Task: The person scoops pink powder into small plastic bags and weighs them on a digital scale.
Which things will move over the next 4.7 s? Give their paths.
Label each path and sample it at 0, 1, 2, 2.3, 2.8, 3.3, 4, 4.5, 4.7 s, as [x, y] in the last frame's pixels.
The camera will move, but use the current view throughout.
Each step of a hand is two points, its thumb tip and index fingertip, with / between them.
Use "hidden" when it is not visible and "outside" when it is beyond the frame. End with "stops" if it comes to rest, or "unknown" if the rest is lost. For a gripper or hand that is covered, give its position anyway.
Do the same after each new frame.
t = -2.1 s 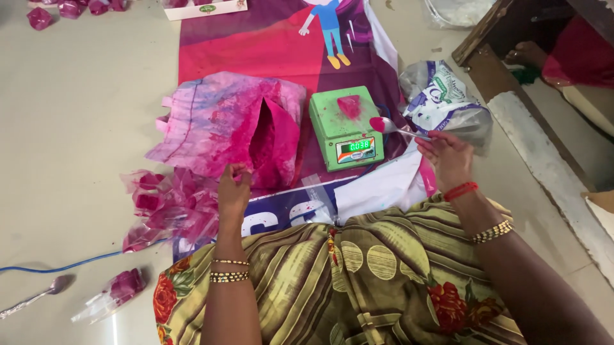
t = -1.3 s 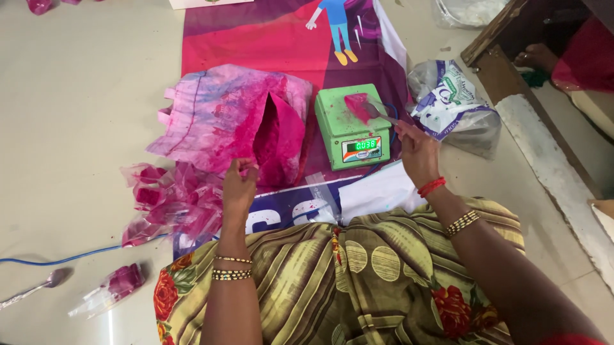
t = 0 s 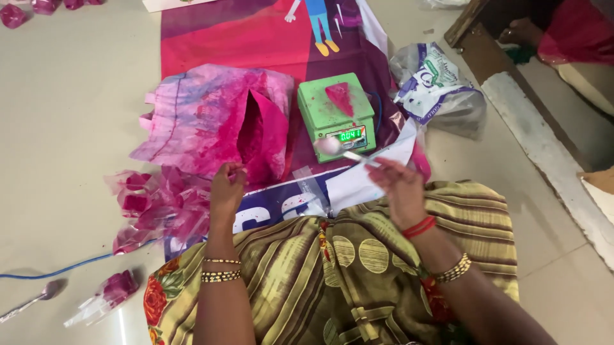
metal spoon: [352, 155] [270, 147] [263, 146] stops
small clear plastic bag for pink powder: [340, 99] [340, 99] [347, 93] [346, 103] [295, 146] [240, 193] [197, 211] hidden hidden
left hand: [244, 170]/[242, 165] [248, 170]/[246, 165] [248, 172]/[244, 167] [247, 168]/[242, 164] [254, 165]/[246, 159] [156, 159]/[151, 153] [156, 161]/[152, 156] [237, 163]/[234, 155] [263, 173]/[258, 165]
right hand: [388, 173]/[381, 156] [292, 156]/[289, 140] [364, 81]/[365, 82] [355, 81]/[353, 79] [301, 123]/[306, 121] [244, 179]/[243, 177] [214, 174]/[207, 169] [303, 200]/[318, 178] [306, 194]/[317, 180]

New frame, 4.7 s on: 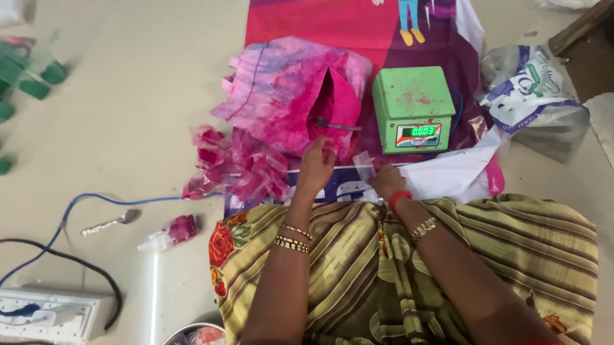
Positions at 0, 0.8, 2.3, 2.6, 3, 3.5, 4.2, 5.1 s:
small clear plastic bag for pink powder: [366, 168] [374, 165] [393, 159] [393, 161] [395, 163] [405, 161] [390, 156] [394, 149]
left hand: [333, 150]/[329, 142] [364, 160]/[358, 154] [365, 160]/[359, 164] [359, 155]/[357, 159] [368, 159]/[361, 162] [380, 170]/[376, 170] [343, 142]/[346, 143] [343, 146]/[343, 140]
right hand: [367, 181]/[380, 169] [383, 151]/[382, 134] [378, 174]/[381, 159] [381, 173]/[380, 160] [381, 178]/[382, 178] [370, 200]/[368, 188] [368, 185]/[359, 149] [374, 166]/[362, 152]

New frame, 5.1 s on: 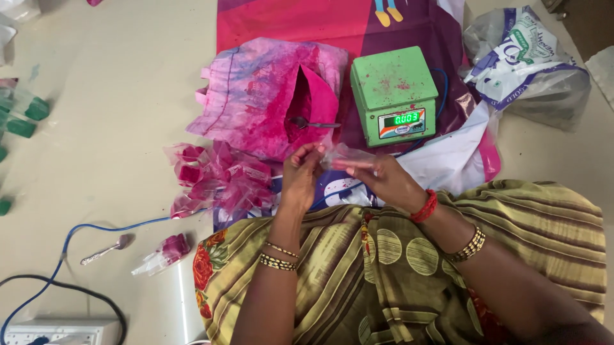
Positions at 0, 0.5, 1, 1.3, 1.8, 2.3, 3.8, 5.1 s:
metal spoon: [317, 125] [317, 125] [317, 125] [317, 125] [317, 125] [333, 134] [331, 111] [348, 110]
small clear plastic bag for pink powder: [345, 158] [342, 155] [351, 157] [349, 173] [326, 154] [253, 129] [257, 116] [284, 118]
left hand: [319, 148]/[320, 142] [306, 144]/[309, 148] [317, 152]/[316, 150] [351, 207]/[348, 148] [337, 179]/[327, 135] [280, 137]/[255, 114] [280, 129]/[250, 109] [293, 134]/[265, 106]
right hand: [347, 169]/[333, 156] [354, 171]/[345, 141] [358, 169]/[342, 145] [363, 193]/[335, 188] [349, 126]/[333, 118] [338, 135]/[342, 126] [352, 109]/[337, 105] [367, 109]/[360, 106]

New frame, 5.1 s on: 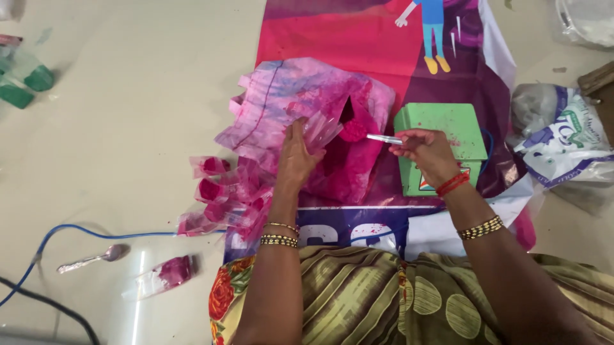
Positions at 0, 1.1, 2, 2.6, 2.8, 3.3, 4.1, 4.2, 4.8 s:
metal spoon: [378, 137] [379, 125] [373, 120] [375, 119] [380, 113] [378, 113] [366, 122] [346, 123] [364, 157]
small clear plastic bag for pink powder: [319, 132] [332, 137] [327, 134] [327, 135] [327, 136] [326, 134] [337, 134] [333, 136] [308, 119]
left hand: [324, 151]/[304, 116] [337, 160]/[316, 124] [332, 159]/[312, 123] [329, 162]/[310, 123] [329, 162]/[310, 123] [328, 161]/[310, 121] [344, 157]/[322, 119] [344, 154]/[321, 118] [323, 138]/[293, 109]
right hand: [404, 142]/[396, 137] [410, 120]/[402, 120] [402, 112]/[394, 114] [406, 110]/[398, 111] [414, 105]/[406, 106] [412, 105]/[403, 106] [388, 113]/[376, 110] [375, 135]/[354, 125] [394, 148]/[384, 145]

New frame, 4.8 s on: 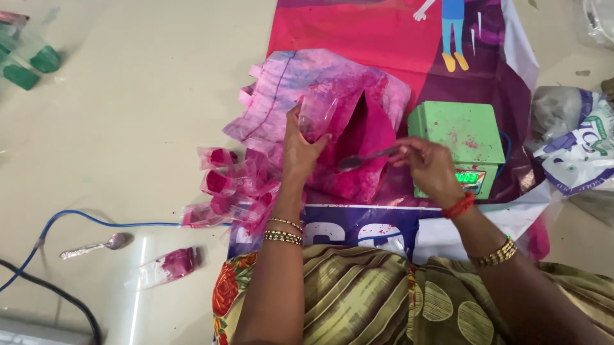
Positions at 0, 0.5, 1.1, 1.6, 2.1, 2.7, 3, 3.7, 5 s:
metal spoon: [372, 156] [375, 124] [369, 149] [380, 142] [394, 105] [363, 113] [396, 94] [368, 146] [388, 96]
small clear plastic bag for pink powder: [317, 116] [319, 118] [319, 117] [318, 117] [333, 127] [340, 122] [330, 118] [322, 117] [342, 122]
left hand: [331, 136]/[301, 104] [332, 137]/[304, 105] [332, 136]/[303, 103] [331, 138]/[303, 104] [339, 148]/[318, 110] [355, 149]/[329, 115] [342, 139]/[314, 109] [335, 136]/[305, 106] [358, 149]/[336, 114]
right hand: [403, 148]/[393, 145] [398, 124]/[391, 120] [387, 142]/[380, 142] [419, 146]/[411, 140] [439, 101]/[430, 100] [403, 113]/[388, 106] [440, 95]/[427, 90] [383, 136]/[376, 136] [427, 87]/[418, 87]

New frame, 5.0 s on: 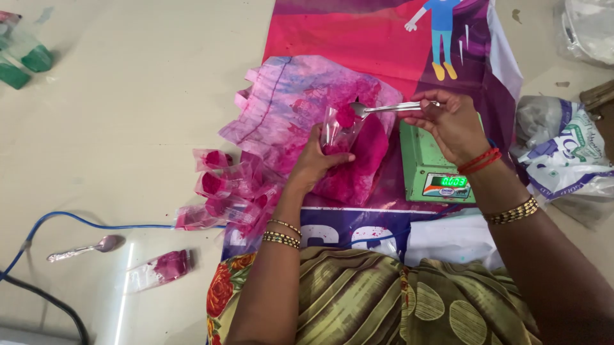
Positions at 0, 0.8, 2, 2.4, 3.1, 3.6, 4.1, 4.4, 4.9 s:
metal spoon: [384, 108] [384, 113] [378, 108] [398, 110] [372, 151] stops
small clear plastic bag for pink powder: [339, 131] [341, 132] [334, 129] [328, 125] [338, 131] [350, 138] [361, 131] [356, 131] [350, 126]
left hand: [354, 158]/[333, 123] [355, 159]/[332, 124] [343, 150]/[318, 117] [344, 146]/[314, 115] [361, 155]/[334, 115] [317, 131]/[317, 129] [343, 148]/[346, 135] [338, 144]/[339, 139] [338, 145]/[339, 143]
right hand: [421, 101]/[412, 101] [417, 105]/[408, 106] [411, 108]/[399, 106] [437, 113]/[428, 113] [352, 121]/[351, 112] [361, 115]/[363, 113] [367, 105]/[371, 101] [355, 118]/[353, 106] [354, 120]/[351, 114]

